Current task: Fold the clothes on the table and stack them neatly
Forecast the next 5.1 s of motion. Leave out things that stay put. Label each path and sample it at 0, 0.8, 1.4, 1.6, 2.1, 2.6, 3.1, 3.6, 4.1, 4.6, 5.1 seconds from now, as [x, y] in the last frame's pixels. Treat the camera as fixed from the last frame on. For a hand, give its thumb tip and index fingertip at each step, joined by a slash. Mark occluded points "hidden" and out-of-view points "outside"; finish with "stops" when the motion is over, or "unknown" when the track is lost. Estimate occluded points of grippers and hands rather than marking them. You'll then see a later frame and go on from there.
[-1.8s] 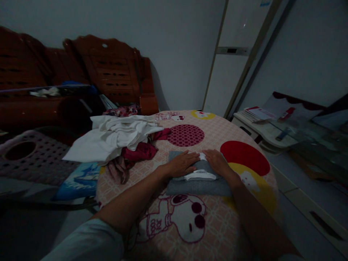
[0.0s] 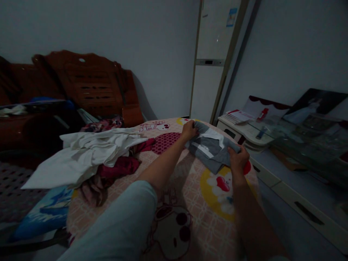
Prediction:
gray shirt with white collar: [211, 147] [226, 147] [222, 149] stops
white T-shirt with black lettering: [111, 144] [111, 144] [111, 144] [111, 144] [113, 142] [117, 143] [141, 153] [146, 150] [162, 156] [164, 158] [169, 160]
left hand: [196, 130]/[196, 127] [212, 150]/[215, 138] [159, 153]/[161, 148] [148, 147]/[150, 140] [120, 156]/[120, 140] [145, 141]/[149, 135] [185, 158]/[189, 155] [160, 158]/[163, 154] [123, 131]/[124, 130] [121, 137]/[124, 132] [162, 163]/[168, 160]
right hand: [230, 147]/[232, 146] [238, 154]/[246, 145] [193, 160]/[191, 160] [193, 157]/[192, 157] [194, 157]/[192, 158] [187, 156]/[186, 155] [183, 167]/[183, 166] [185, 155]/[185, 156] [209, 146]/[210, 144] [211, 144]/[211, 147] [208, 146]/[209, 147]

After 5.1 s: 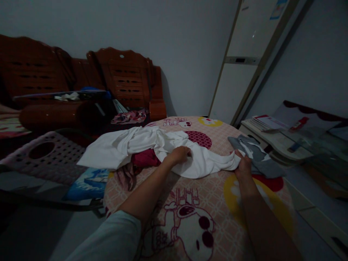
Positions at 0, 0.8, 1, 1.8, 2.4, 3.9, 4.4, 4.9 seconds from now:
white T-shirt with black lettering: [192, 157] [182, 164] [184, 168] [175, 170] [182, 172] [194, 174] [194, 170] [204, 156]
left hand: [184, 160]/[190, 158] [169, 127]/[168, 128] [167, 127]/[168, 127] [166, 130]/[165, 133] [169, 133]/[169, 135] [175, 151]/[177, 143] [171, 144]/[173, 140] [182, 128]/[182, 122]
right hand: [234, 150]/[234, 152] [193, 178]/[188, 181] [197, 163]/[199, 167] [175, 189]/[175, 193] [217, 156]/[215, 155] [218, 156]/[214, 150] [227, 153]/[225, 152] [238, 128]/[238, 126]

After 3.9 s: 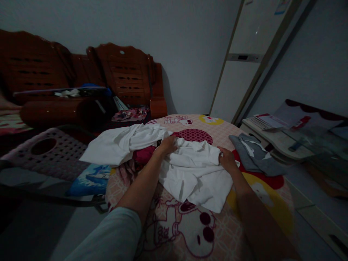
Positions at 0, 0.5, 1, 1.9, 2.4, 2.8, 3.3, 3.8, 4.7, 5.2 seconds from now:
white T-shirt with black lettering: [195, 171] [195, 167] [205, 153] [203, 151] [215, 159] [216, 167] [214, 163] [210, 165] [201, 169] [200, 169]
left hand: [176, 149]/[177, 141] [172, 142]/[174, 138] [183, 125]/[184, 120] [220, 177]/[214, 172] [230, 191]/[236, 189] [190, 144]/[190, 144] [185, 145]/[185, 138] [172, 146]/[177, 141] [174, 144]/[180, 137] [169, 140]/[170, 136]
right hand: [219, 154]/[215, 148] [228, 151]/[226, 150] [240, 126]/[240, 124] [229, 157]/[227, 153] [255, 159]/[250, 157] [209, 161]/[207, 164] [184, 178]/[182, 177] [169, 198]/[163, 194] [193, 131]/[190, 130] [203, 140]/[203, 137]

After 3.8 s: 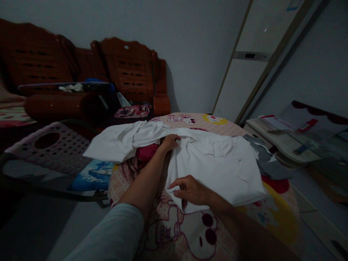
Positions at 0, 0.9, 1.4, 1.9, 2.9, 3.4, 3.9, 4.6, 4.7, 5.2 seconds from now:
white T-shirt with black lettering: [214, 166] [204, 169] [203, 169] [204, 166] [207, 165] [210, 164] [206, 165] stops
left hand: [175, 145]/[180, 140] [177, 142]/[183, 136] [171, 139]/[173, 135] [171, 139]/[173, 137] [173, 137]/[173, 133] [173, 140]/[176, 133] [166, 138]/[170, 132] [188, 136]/[190, 132] [195, 142]/[198, 139] [205, 162]/[208, 157]
right hand: [172, 198]/[166, 193] [196, 130]/[194, 129] [207, 140]/[206, 137] unknown

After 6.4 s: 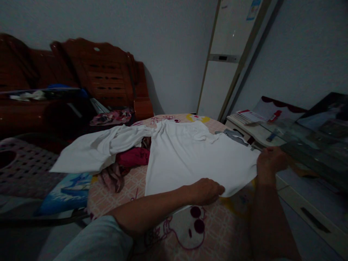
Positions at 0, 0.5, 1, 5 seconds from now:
white T-shirt with black lettering: [193, 159] [195, 162] [197, 164] [210, 162]
left hand: [217, 197]/[218, 197] [209, 181]/[208, 181] [154, 146]/[153, 141] [171, 141]/[171, 136]
right hand: [265, 151]/[265, 150] [221, 155]/[219, 155] [151, 231]/[151, 214] [199, 176]/[202, 178]

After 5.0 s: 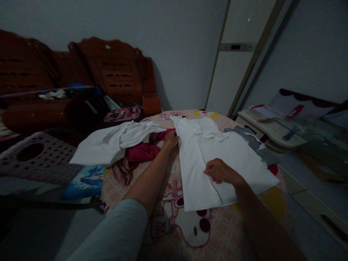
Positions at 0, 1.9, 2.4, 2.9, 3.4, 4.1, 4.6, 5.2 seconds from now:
white T-shirt with black lettering: [217, 159] [219, 159] [219, 160] [220, 159] [220, 160] [219, 158] [218, 156] [202, 157]
left hand: [178, 137]/[177, 132] [191, 136]/[190, 129] [195, 136]/[195, 127] [202, 139]/[204, 132] [177, 134]/[177, 129] [180, 136]/[183, 132] [176, 136]/[180, 130] [163, 135]/[168, 129]
right hand: [205, 174]/[209, 176] [206, 171]/[203, 167] [214, 185]/[202, 172] unknown

